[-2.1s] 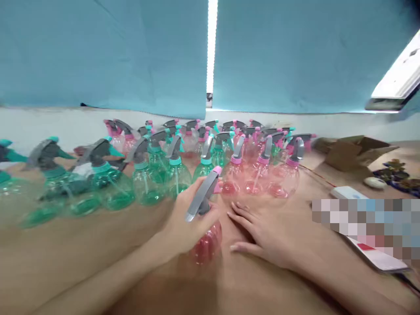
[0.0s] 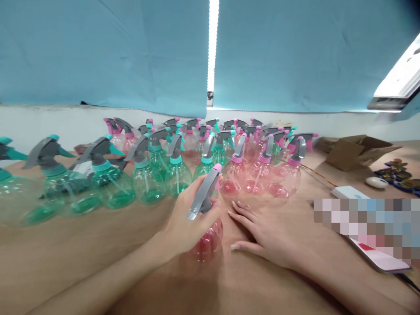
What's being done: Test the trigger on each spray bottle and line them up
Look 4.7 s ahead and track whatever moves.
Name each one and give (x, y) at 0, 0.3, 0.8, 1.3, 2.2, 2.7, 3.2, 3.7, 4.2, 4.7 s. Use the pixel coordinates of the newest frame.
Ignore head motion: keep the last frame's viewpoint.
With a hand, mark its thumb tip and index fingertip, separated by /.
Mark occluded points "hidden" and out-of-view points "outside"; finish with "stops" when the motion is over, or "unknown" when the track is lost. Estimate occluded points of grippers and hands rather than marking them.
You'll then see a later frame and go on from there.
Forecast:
pink spray bottle: hidden (207, 224) (205, 225) hidden (212, 250) hidden hidden (365, 162) (336, 166) (339, 166)
left hand: (217, 202)/(221, 182) (214, 206)/(221, 175) (213, 206)/(223, 183) (214, 206)/(221, 195) (215, 205)/(222, 183) (268, 212)/(254, 177) (365, 258)/(318, 178) (302, 248)/(304, 222) (301, 245)/(302, 223) (302, 248)/(300, 225)

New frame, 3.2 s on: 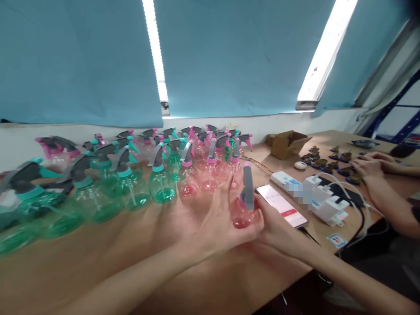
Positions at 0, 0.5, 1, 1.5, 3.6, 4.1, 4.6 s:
pink spray bottle: (245, 207) (261, 161) (253, 166) (253, 166) hidden hidden (255, 171)
left hand: (259, 227)/(235, 176) (244, 231)/(245, 210) (243, 230)/(245, 212) (244, 231)/(245, 213) outside outside outside/(54, 273)
right hand: (244, 225)/(246, 194) (253, 172)/(258, 157) (247, 174)/(251, 159) (249, 173)/(261, 153) outside outside outside/(53, 273)

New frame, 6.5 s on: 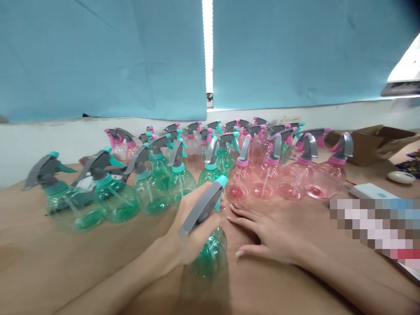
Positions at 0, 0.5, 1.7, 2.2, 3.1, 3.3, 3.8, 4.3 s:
left hand: (219, 213)/(223, 212) (223, 208)/(224, 194) (223, 209)/(227, 190) (218, 212)/(222, 208) (220, 211)/(226, 203) (221, 211)/(229, 194) (223, 211)/(231, 185) (222, 210)/(230, 188)

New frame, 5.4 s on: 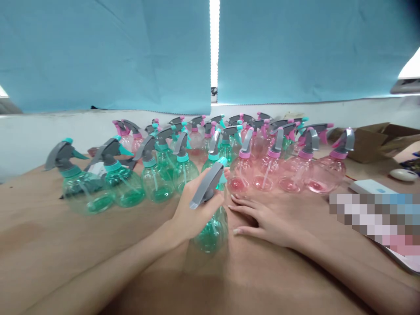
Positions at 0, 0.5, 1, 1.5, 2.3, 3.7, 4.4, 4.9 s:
left hand: (221, 194)/(226, 183) (221, 194)/(228, 175) (221, 195)/(227, 180) (222, 193)/(225, 187) (222, 194)/(228, 180) (222, 192)/(227, 181) (219, 195)/(223, 191) (223, 193)/(227, 175)

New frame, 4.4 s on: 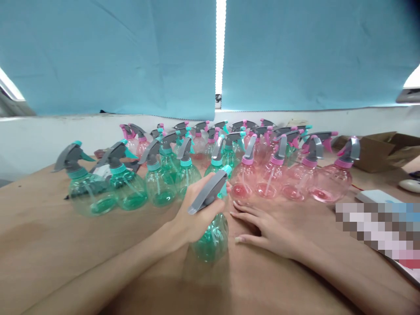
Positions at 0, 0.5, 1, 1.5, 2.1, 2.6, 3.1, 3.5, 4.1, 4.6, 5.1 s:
green spray bottle: (209, 225) (210, 225) (166, 247) outside (44, 205) (48, 203) (48, 194) stops
green spray bottle: (89, 186) (89, 186) (89, 186) (89, 186) (87, 200) (91, 199) (77, 221) (120, 271) (204, 245) (190, 227) (191, 227)
left hand: (222, 201)/(226, 197) (225, 200)/(230, 181) (170, 246)/(172, 214) outside (40, 197)/(46, 188) (39, 196)/(44, 186) outside (111, 261)/(117, 210) (215, 222)/(222, 202) (198, 203)/(205, 190) (202, 202)/(207, 188)
right hand: (238, 243)/(231, 213) (232, 256)/(224, 214) (160, 302)/(166, 234) (46, 267)/(70, 228) (59, 209)/(91, 184) (60, 208)/(88, 191) (37, 236)/(83, 206) (95, 292)/(128, 243) (219, 282)/(212, 225) (229, 246)/(223, 218) (230, 244)/(222, 218)

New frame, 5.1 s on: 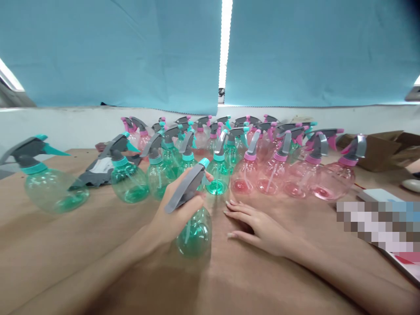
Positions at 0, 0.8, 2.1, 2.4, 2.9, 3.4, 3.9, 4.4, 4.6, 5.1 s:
left hand: (204, 196)/(210, 182) (201, 199)/(207, 192) (206, 194)/(214, 176) (203, 193)/(213, 173) (205, 194)/(213, 173) (205, 194)/(213, 177) (202, 197)/(208, 193) (203, 193)/(210, 181) stops

